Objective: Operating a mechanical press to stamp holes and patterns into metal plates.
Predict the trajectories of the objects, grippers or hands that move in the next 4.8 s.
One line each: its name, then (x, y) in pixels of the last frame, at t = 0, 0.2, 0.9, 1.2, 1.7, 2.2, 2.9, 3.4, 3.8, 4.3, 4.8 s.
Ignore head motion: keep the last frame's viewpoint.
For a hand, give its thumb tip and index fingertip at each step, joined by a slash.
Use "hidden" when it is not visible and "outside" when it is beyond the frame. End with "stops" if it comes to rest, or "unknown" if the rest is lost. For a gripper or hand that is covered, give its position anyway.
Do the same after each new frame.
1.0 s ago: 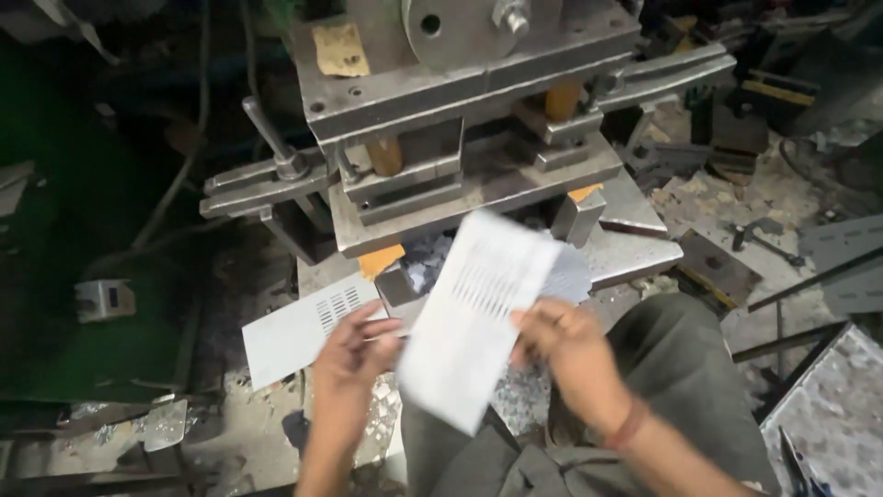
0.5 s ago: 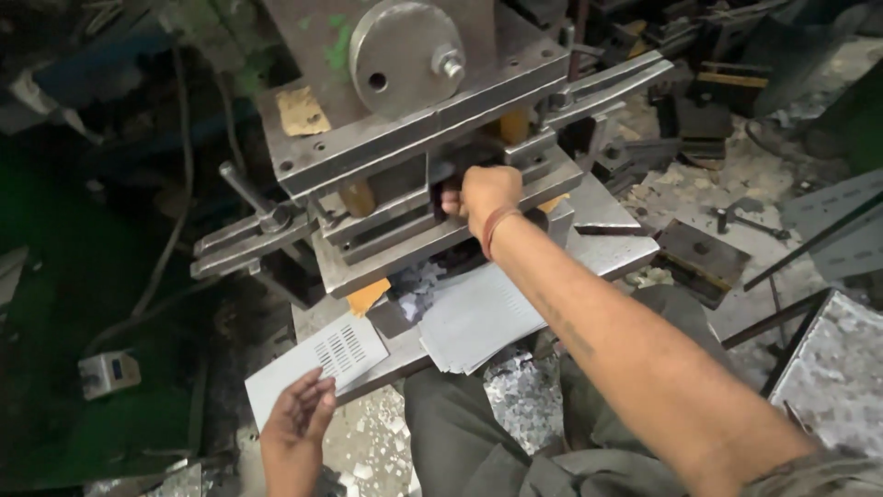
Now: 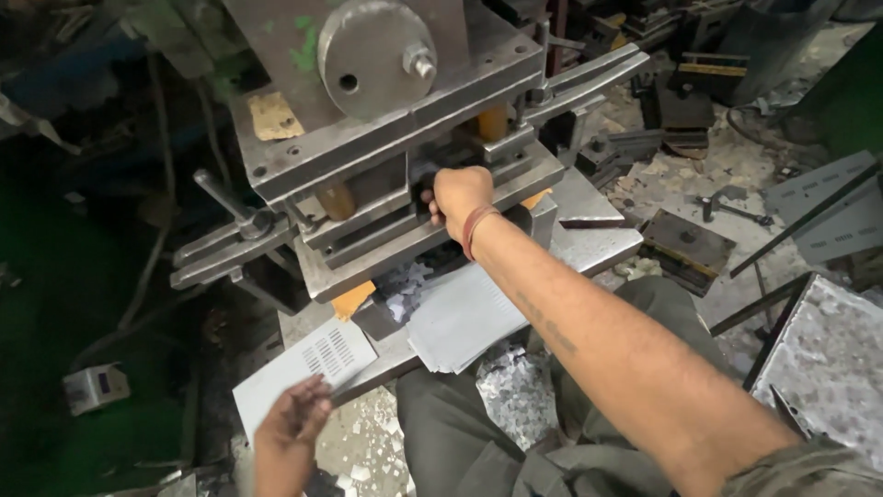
slotted metal plate: hidden hidden (456, 255) (470, 314) (470, 314) (470, 314) (470, 314) (470, 314) (470, 314) (470, 314) hidden
slotted metal plate: (302, 373) (305, 372) (268, 395) (410, 351) (443, 240) (452, 233) hidden hidden hidden hidden (488, 290)
slotted metal plate: hidden hidden (302, 378) (302, 378) (302, 378) (302, 378) (302, 378) (302, 378) (302, 378) (307, 374) (268, 440)
left hand: (330, 408)/(318, 380) (322, 417)/(283, 358) (292, 466)/(240, 398) (428, 432)/(375, 356) (401, 398)/(330, 343) (396, 446)/(342, 402) (419, 472)/(373, 431) (419, 475)/(374, 433) (353, 454)/(324, 412) (261, 411)/(264, 415) outside/(235, 485)
right hand: (443, 183)/(429, 185) (445, 185)/(428, 188) (503, 274)/(490, 279) (481, 383)/(484, 388) (493, 255)/(480, 260) (503, 238)/(493, 242) (457, 180)/(445, 174) (461, 176)/(450, 173) (457, 176)/(441, 179) (452, 178)/(434, 175) (531, 304)/(527, 319)

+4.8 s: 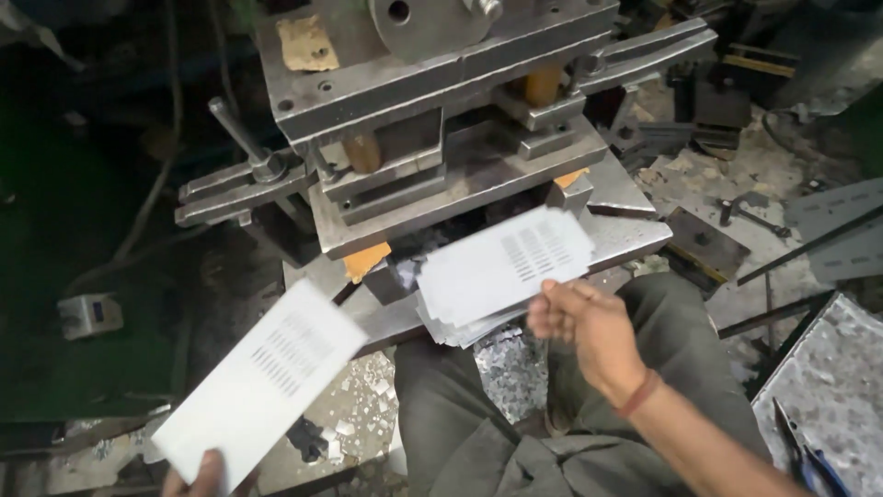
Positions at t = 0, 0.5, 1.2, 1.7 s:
slotted metal plate: (505, 262) (482, 294) stops
slotted metal plate: (259, 387) (483, 212) hidden hidden
left hand: (221, 450)/(223, 426) (426, 255)/(423, 239) (479, 405)/(478, 379) (486, 408)/(490, 385)
right hand: (544, 282)/(538, 297) (525, 242)/(507, 245) (482, 140)/(464, 136) (475, 142)/(455, 140)

